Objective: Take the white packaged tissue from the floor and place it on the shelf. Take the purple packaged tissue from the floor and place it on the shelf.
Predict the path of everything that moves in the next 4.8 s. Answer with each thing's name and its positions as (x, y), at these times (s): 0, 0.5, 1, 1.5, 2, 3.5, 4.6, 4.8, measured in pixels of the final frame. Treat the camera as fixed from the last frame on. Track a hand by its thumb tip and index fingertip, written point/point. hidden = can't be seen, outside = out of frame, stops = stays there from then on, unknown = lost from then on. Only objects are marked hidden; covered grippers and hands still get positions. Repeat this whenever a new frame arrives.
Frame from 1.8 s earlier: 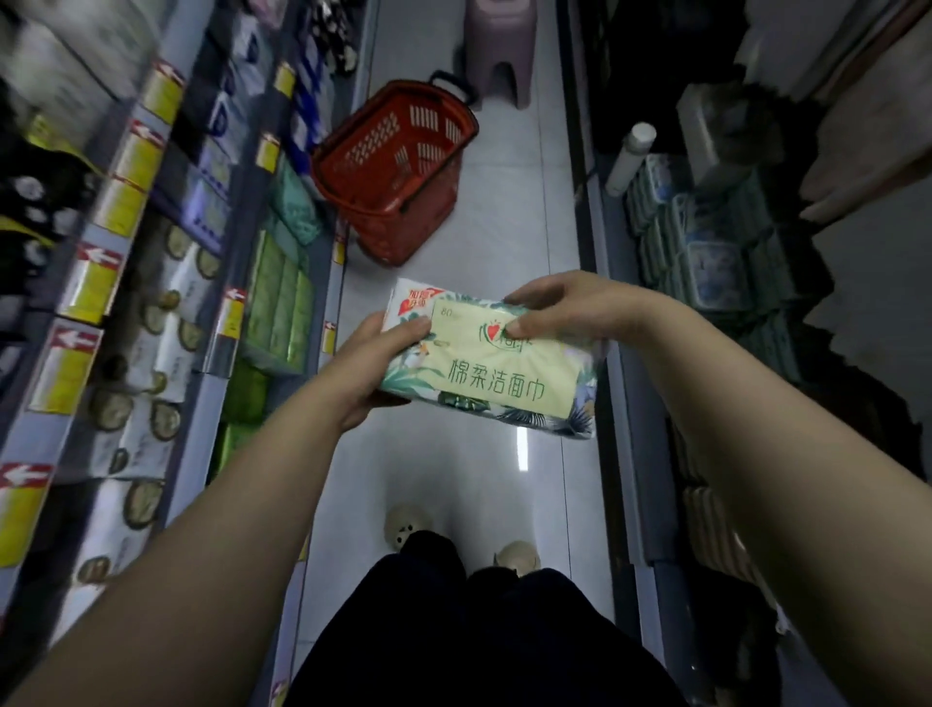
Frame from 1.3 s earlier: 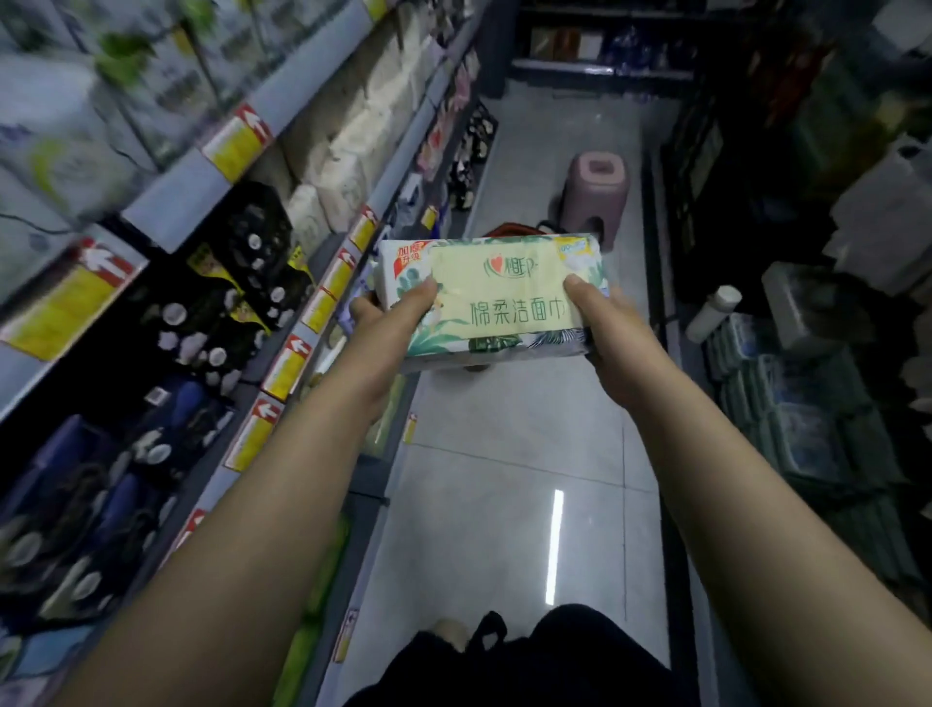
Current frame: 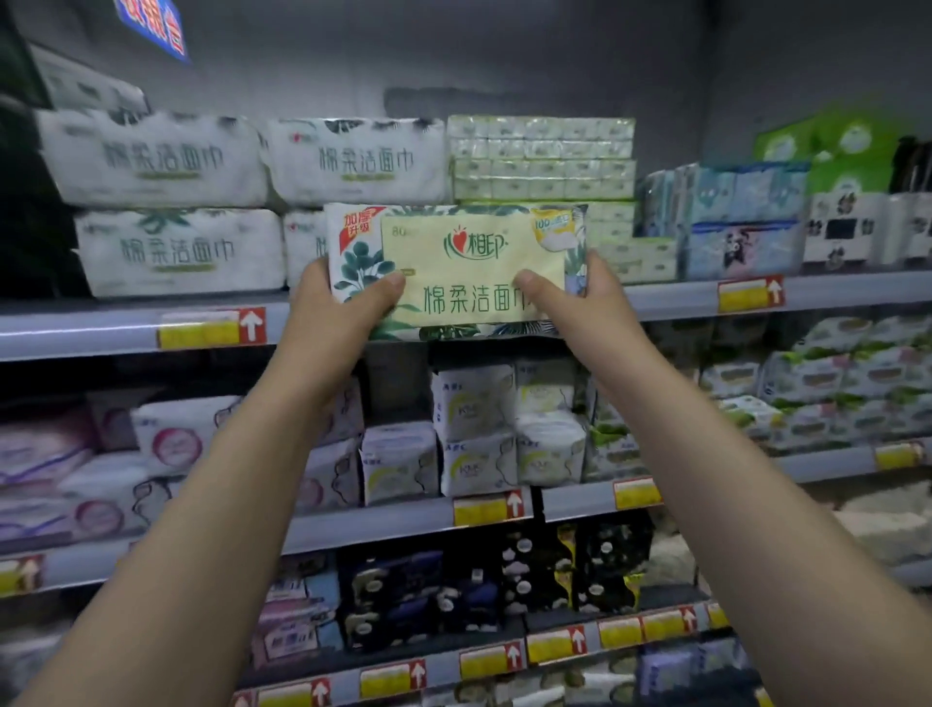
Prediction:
white leaf-print tissue pack: (457, 271) (352, 227) (346, 219) (343, 237) (351, 246) hidden hidden hidden
left hand: (404, 265)/(370, 250) (302, 235)/(272, 213) (295, 225)/(244, 183) (280, 225)/(253, 198) (292, 222)/(275, 239) unknown
right hand: (510, 261)/(540, 241) (397, 236)/(427, 216) (406, 198)/(432, 192) (400, 196)/(425, 185) (408, 193)/(422, 203) unknown

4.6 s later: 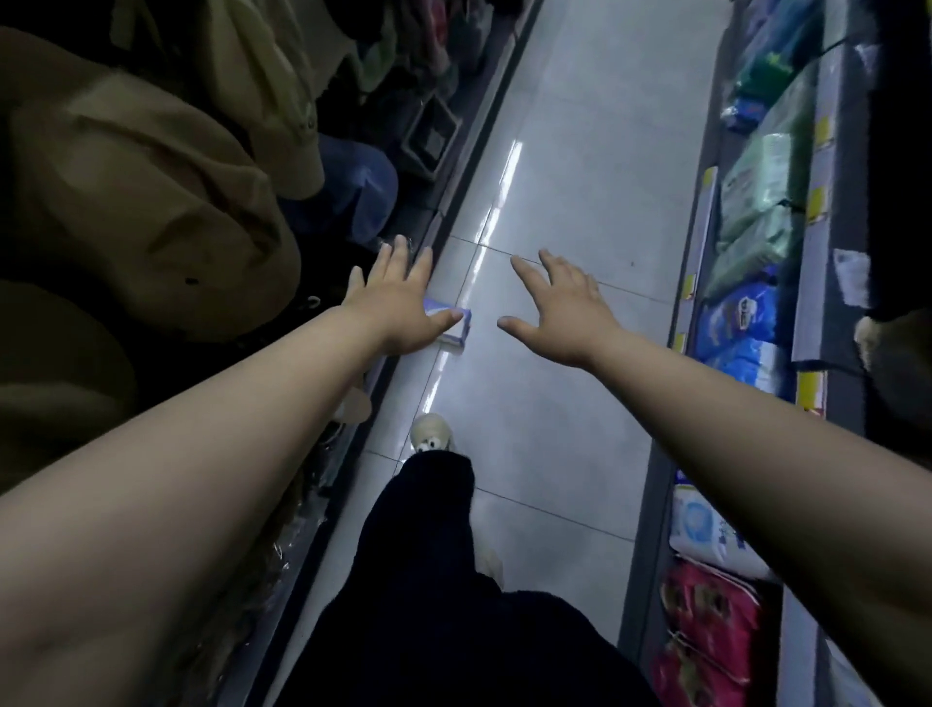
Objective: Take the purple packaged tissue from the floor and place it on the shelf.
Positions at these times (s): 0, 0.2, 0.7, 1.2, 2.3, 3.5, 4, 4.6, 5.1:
purple cartoon tissue pack: (444, 321) (444, 321) (444, 321) (444, 321) (493, 283) outside hidden hidden hidden
left hand: (460, 307)/(426, 239) (451, 269)/(423, 221) (434, 297)/(413, 273) (439, 336)/(434, 317) (474, 271)/(449, 271) outside unknown
right hand: (501, 313)/(518, 253) (482, 278)/(495, 231) (464, 291)/(468, 266) (459, 336)/(455, 318) (515, 262)/(524, 281) outside unknown

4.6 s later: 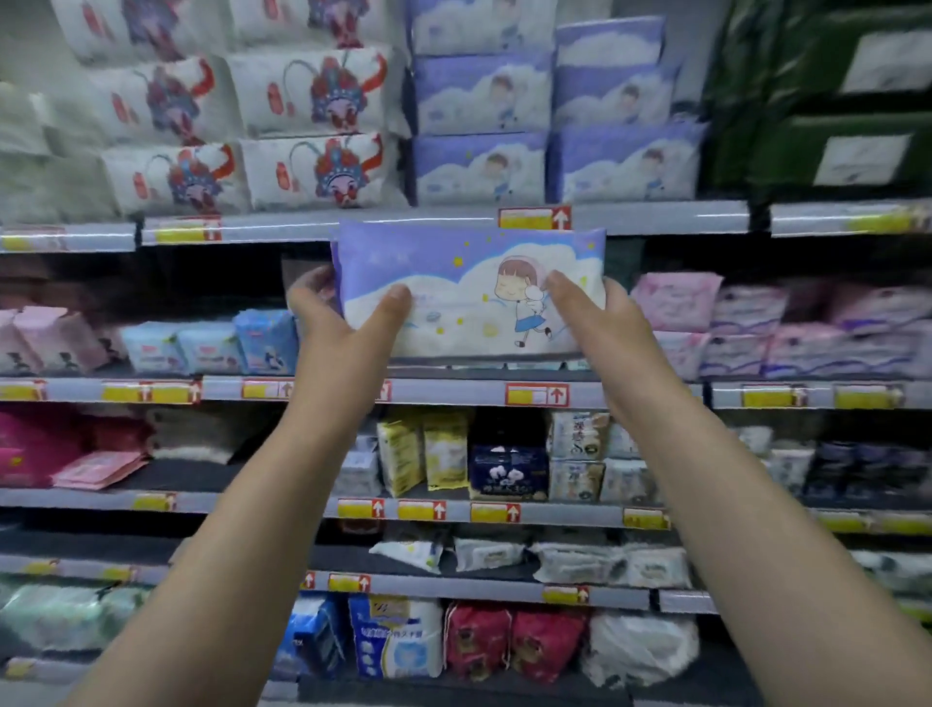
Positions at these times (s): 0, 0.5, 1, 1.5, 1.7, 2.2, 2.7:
purple cartoon tissue pack: (470, 293) (524, 223) (635, 120) (671, 70) (660, 78) (655, 79) (645, 76)
left hand: (390, 280)/(335, 261) (465, 230)/(419, 203) (576, 134)/(536, 103) (604, 106)/(585, 60) (596, 111)/(579, 57) (583, 118)/(569, 63) (592, 137)/(569, 84)
right hand: (541, 268)/(549, 278) (581, 212)/(600, 217) (683, 103)/(693, 109) (699, 57)/(730, 57) (688, 74)/(725, 62) (672, 100)/(709, 80) (663, 113)/(704, 98)

